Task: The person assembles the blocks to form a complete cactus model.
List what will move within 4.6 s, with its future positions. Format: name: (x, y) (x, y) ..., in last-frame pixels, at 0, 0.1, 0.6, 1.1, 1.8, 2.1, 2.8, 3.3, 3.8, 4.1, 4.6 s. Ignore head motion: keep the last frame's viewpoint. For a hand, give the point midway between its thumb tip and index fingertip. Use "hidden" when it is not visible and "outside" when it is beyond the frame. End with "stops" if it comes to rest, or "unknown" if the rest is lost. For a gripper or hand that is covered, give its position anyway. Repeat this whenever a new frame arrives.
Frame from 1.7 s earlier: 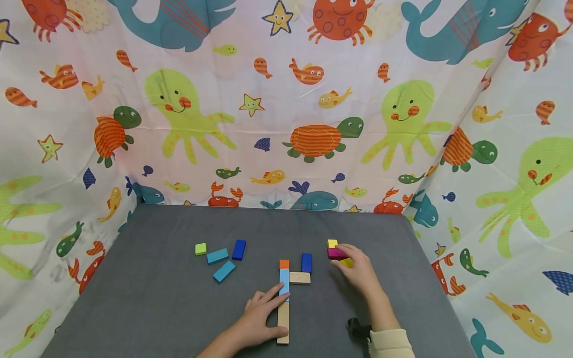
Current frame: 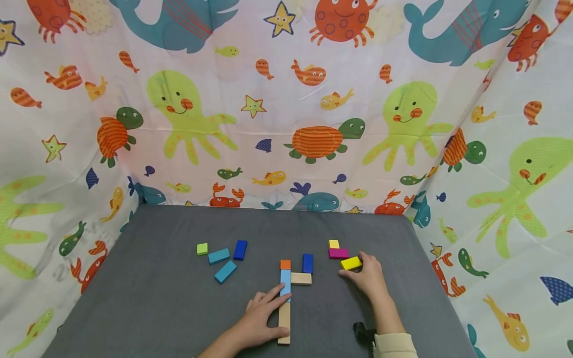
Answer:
yellow rectangular block: (351, 263) (351, 263) (352, 265) (348, 266) (335, 264) (330, 260) (323, 254) (321, 252) (317, 245) (314, 243) (310, 243)
right hand: (352, 261) (352, 261) (354, 263) (349, 265) (336, 263) (331, 260) (324, 253) (322, 250) (319, 244) (316, 241) (312, 242)

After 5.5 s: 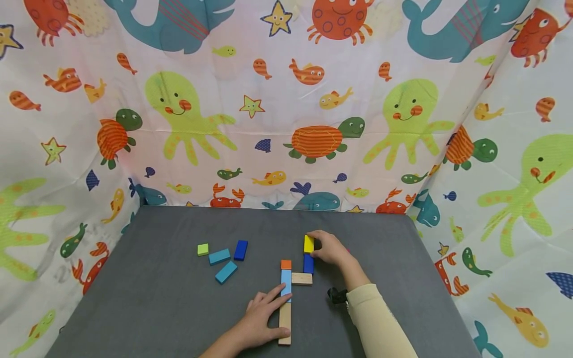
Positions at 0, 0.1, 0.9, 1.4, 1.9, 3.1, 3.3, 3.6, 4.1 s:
left hand: (296, 310) (296, 310) (296, 310) (296, 311) (296, 311) (287, 301) (278, 290) (261, 275) (244, 269)
right hand: (310, 242) (311, 243) (311, 243) (310, 249) (308, 258) (306, 264) unknown

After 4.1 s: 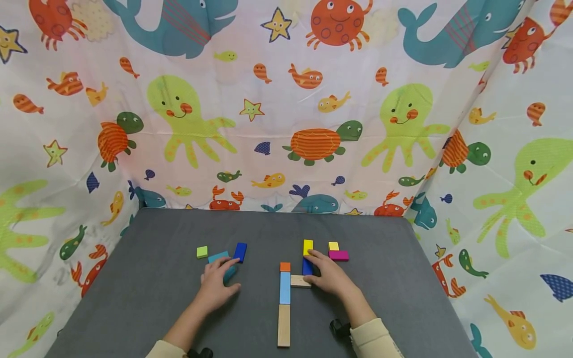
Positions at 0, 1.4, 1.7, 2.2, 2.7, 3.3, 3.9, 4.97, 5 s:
teal rectangular block: (230, 272) (227, 277) (229, 275) (241, 260) (250, 248) (268, 244) (281, 245) (285, 251) (285, 251)
left hand: (243, 270) (231, 274) (233, 273) (245, 258) (254, 247) (272, 243) (283, 243) (288, 250) (288, 251)

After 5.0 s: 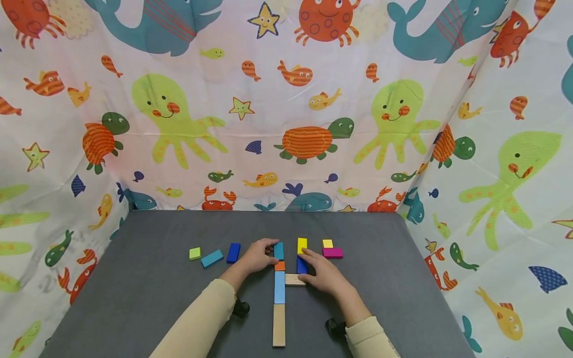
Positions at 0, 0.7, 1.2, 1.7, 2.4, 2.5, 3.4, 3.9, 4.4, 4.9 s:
left hand: (282, 250) (282, 250) (282, 254) (286, 271) (288, 278) stops

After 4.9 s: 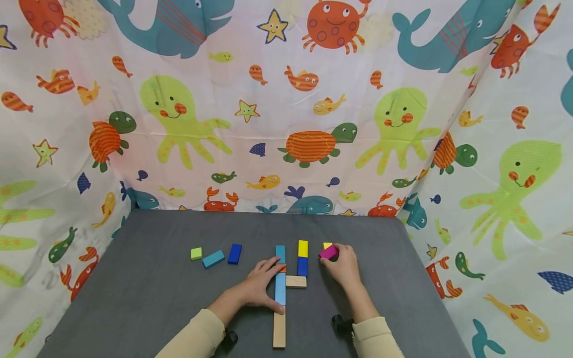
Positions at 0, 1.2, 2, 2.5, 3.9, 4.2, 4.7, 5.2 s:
magenta rectangular block: (328, 253) (306, 236) (295, 229) (286, 231) (279, 237) stops
right hand: (331, 251) (307, 235) (296, 227) (288, 228) (281, 235) (283, 231) (288, 229) (299, 229)

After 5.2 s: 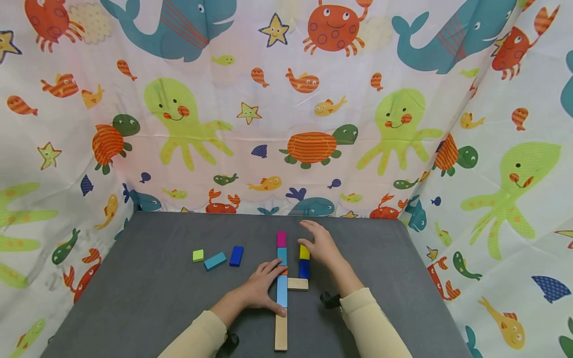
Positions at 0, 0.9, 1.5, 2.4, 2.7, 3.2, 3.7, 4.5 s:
small yellow cube: hidden hidden (330, 249) (329, 248) (325, 243) (315, 237) (305, 233) (291, 226)
right hand: (301, 230) (320, 235) (330, 242) (329, 248) (325, 243) (315, 236) (306, 232) (291, 225)

